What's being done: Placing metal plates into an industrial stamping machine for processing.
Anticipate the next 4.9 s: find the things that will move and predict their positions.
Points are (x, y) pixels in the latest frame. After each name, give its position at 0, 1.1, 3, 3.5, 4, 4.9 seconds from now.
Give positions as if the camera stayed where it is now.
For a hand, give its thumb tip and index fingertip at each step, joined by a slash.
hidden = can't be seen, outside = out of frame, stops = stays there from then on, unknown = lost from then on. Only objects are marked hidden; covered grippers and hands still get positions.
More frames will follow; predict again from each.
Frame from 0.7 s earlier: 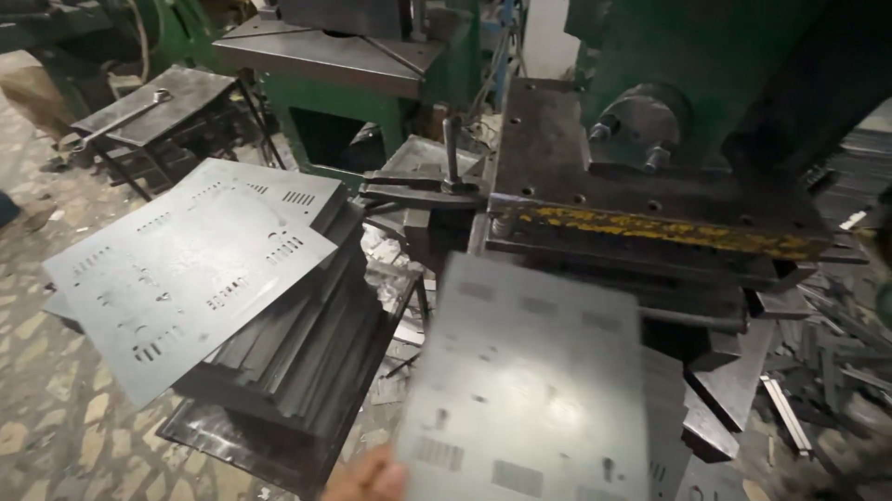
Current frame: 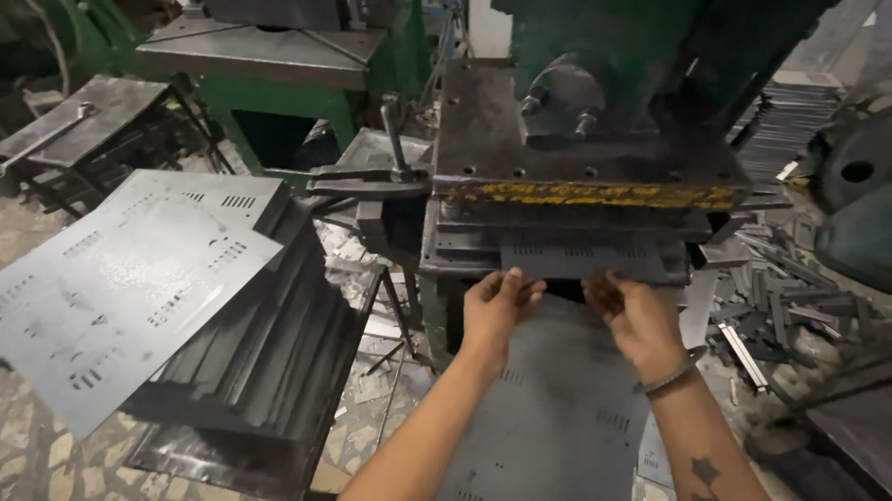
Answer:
slotted gray metal plate: (578, 250) (537, 252) (547, 438) stops
slotted gray metal plate: (118, 296) (118, 296) (118, 296) (249, 304) (440, 284) (575, 252)
left hand: (514, 272)/(521, 277) (468, 272)/(476, 277) (46, 459)/(159, 418) (186, 418)/(207, 411) (405, 376)/(435, 394) (511, 270)/(504, 278)
right hand: (609, 270)/(606, 276) (563, 269)/(571, 276) unknown

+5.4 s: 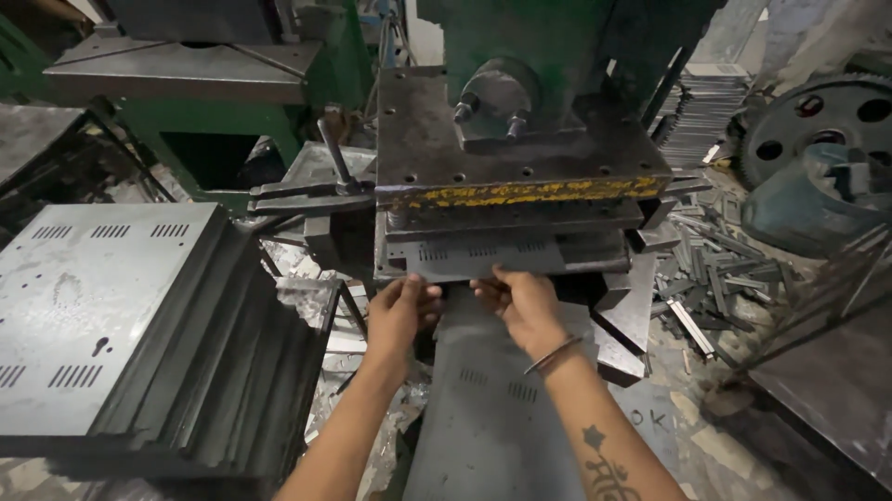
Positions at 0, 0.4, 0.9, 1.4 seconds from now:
slotted gray metal plate: (482, 250) (484, 249) (487, 255) (500, 340)
left hand: (416, 275)/(422, 281) (419, 275)/(419, 280) (420, 274)/(428, 280) (419, 428)/(430, 431)
right hand: (495, 268)/(496, 274) (496, 268)/(497, 275) (500, 265)/(500, 270) (523, 429)/(505, 463)

